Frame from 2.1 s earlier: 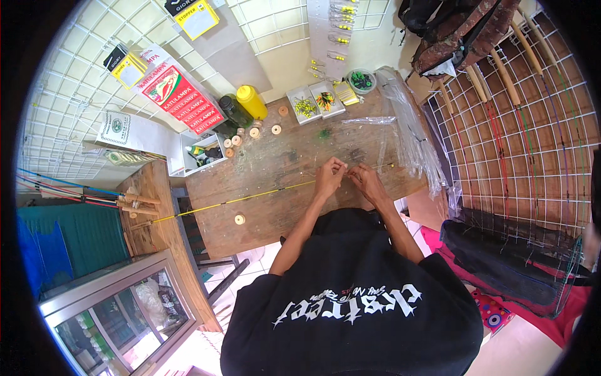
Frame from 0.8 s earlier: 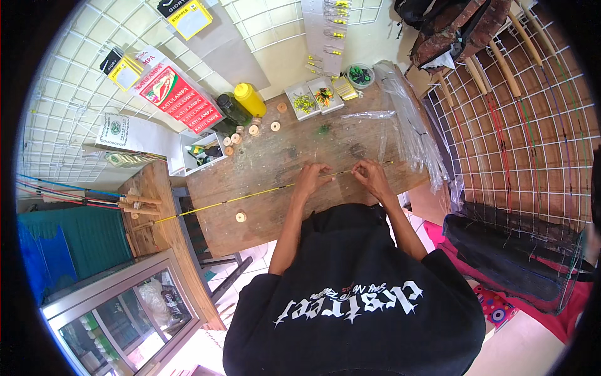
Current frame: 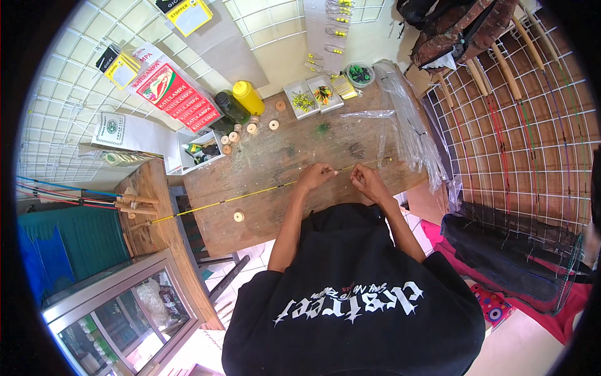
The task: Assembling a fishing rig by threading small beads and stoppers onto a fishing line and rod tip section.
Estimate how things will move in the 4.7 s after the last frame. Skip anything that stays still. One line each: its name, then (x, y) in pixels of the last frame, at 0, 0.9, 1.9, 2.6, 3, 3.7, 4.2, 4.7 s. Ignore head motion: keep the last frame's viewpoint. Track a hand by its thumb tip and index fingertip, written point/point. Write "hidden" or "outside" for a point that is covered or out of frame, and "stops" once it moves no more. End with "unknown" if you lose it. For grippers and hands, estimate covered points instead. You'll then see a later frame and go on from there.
thin yellow fishing rod: (266, 189) (265, 184) (263, 177) (258, 199) (260, 194) (261, 193) (260, 178) (261, 177)
left hand: (336, 173)/(331, 173) (334, 166)/(329, 165) (310, 156)/(303, 157) (301, 185)/(297, 185) (312, 187)/(306, 185) (306, 185)/(300, 186) (263, 174)/(260, 175) (333, 157)/(325, 145)
right hand: (352, 179)/(354, 176) (357, 157)/(360, 157) (384, 136)/(384, 135) (371, 163)/(373, 162) (367, 162)/(370, 162) (377, 163)/(377, 163) (371, 145)/(373, 142) (370, 144)/(371, 140)

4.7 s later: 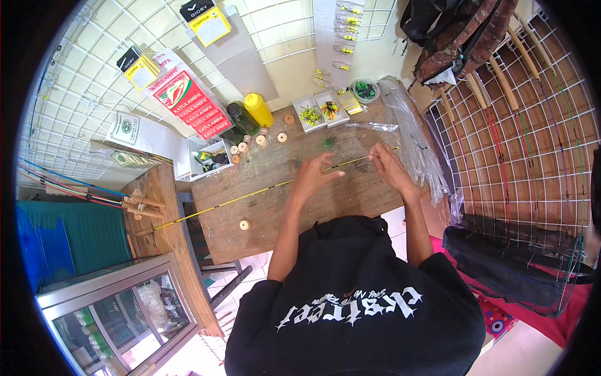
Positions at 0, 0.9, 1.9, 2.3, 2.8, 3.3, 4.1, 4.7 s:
left hand: (338, 170)/(331, 159) (319, 175)/(315, 174) (293, 182)/(289, 182) (283, 184)/(278, 184) (312, 187)/(305, 160) (328, 175)/(326, 169) (328, 178)/(325, 173) (324, 182)/(324, 171)
right hand: (373, 158)/(375, 154) (350, 165)/(351, 159) (341, 172)/(343, 166) (339, 176)/(340, 172) (340, 176)/(341, 172) (341, 174)/(341, 168) stops

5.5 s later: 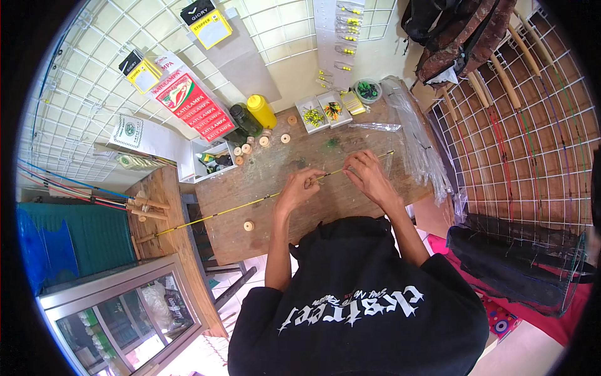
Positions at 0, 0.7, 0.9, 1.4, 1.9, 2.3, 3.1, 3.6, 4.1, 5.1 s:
left hand: (315, 187)/(322, 173) (325, 180)/(331, 173) (324, 181)/(332, 173) (329, 186)/(329, 177) (331, 184)/(327, 182) (333, 182)/(329, 181) (331, 187)/(330, 184) (325, 183)/(322, 179) stops
right hand: (348, 173)/(349, 167) (352, 173)/(354, 168) (355, 172)/(357, 169) (355, 175)/(357, 170) (353, 175)/(357, 172) (359, 176)/(361, 172) (359, 175)/(361, 171) (361, 172)/(363, 166) (357, 175)/(357, 171) (352, 176)/(354, 172)

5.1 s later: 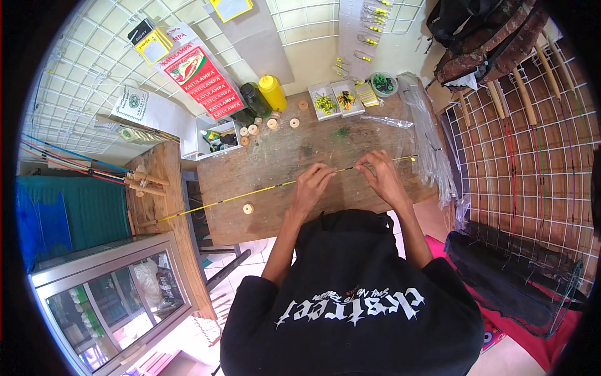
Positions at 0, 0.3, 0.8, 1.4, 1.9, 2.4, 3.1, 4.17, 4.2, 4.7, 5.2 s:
left hand: (332, 176)/(333, 171) (335, 175)/(336, 167) (335, 174)/(336, 167) (338, 171)/(337, 168) (337, 169)/(336, 165) (338, 170)/(337, 166) (339, 173)/(339, 167) (339, 168)/(337, 165) (339, 168)/(337, 164) (343, 168)/(340, 166) (346, 168)/(344, 166)

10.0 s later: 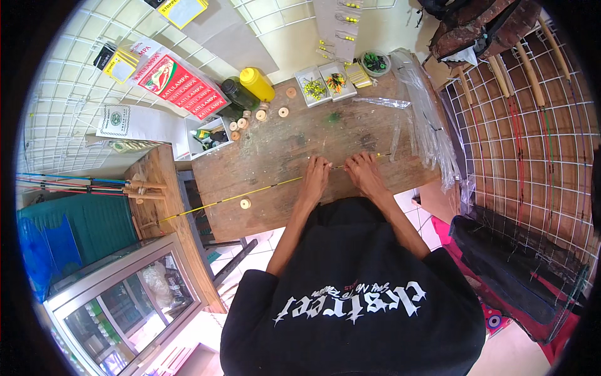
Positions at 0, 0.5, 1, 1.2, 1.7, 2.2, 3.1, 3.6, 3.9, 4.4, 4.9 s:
right hand: (348, 169)/(348, 164) (349, 169)/(349, 164) (352, 168)/(352, 164) (353, 167)/(354, 164) (357, 167)/(358, 164) (373, 162)/(375, 159) (354, 171)/(355, 167) (350, 166)/(352, 164) stops

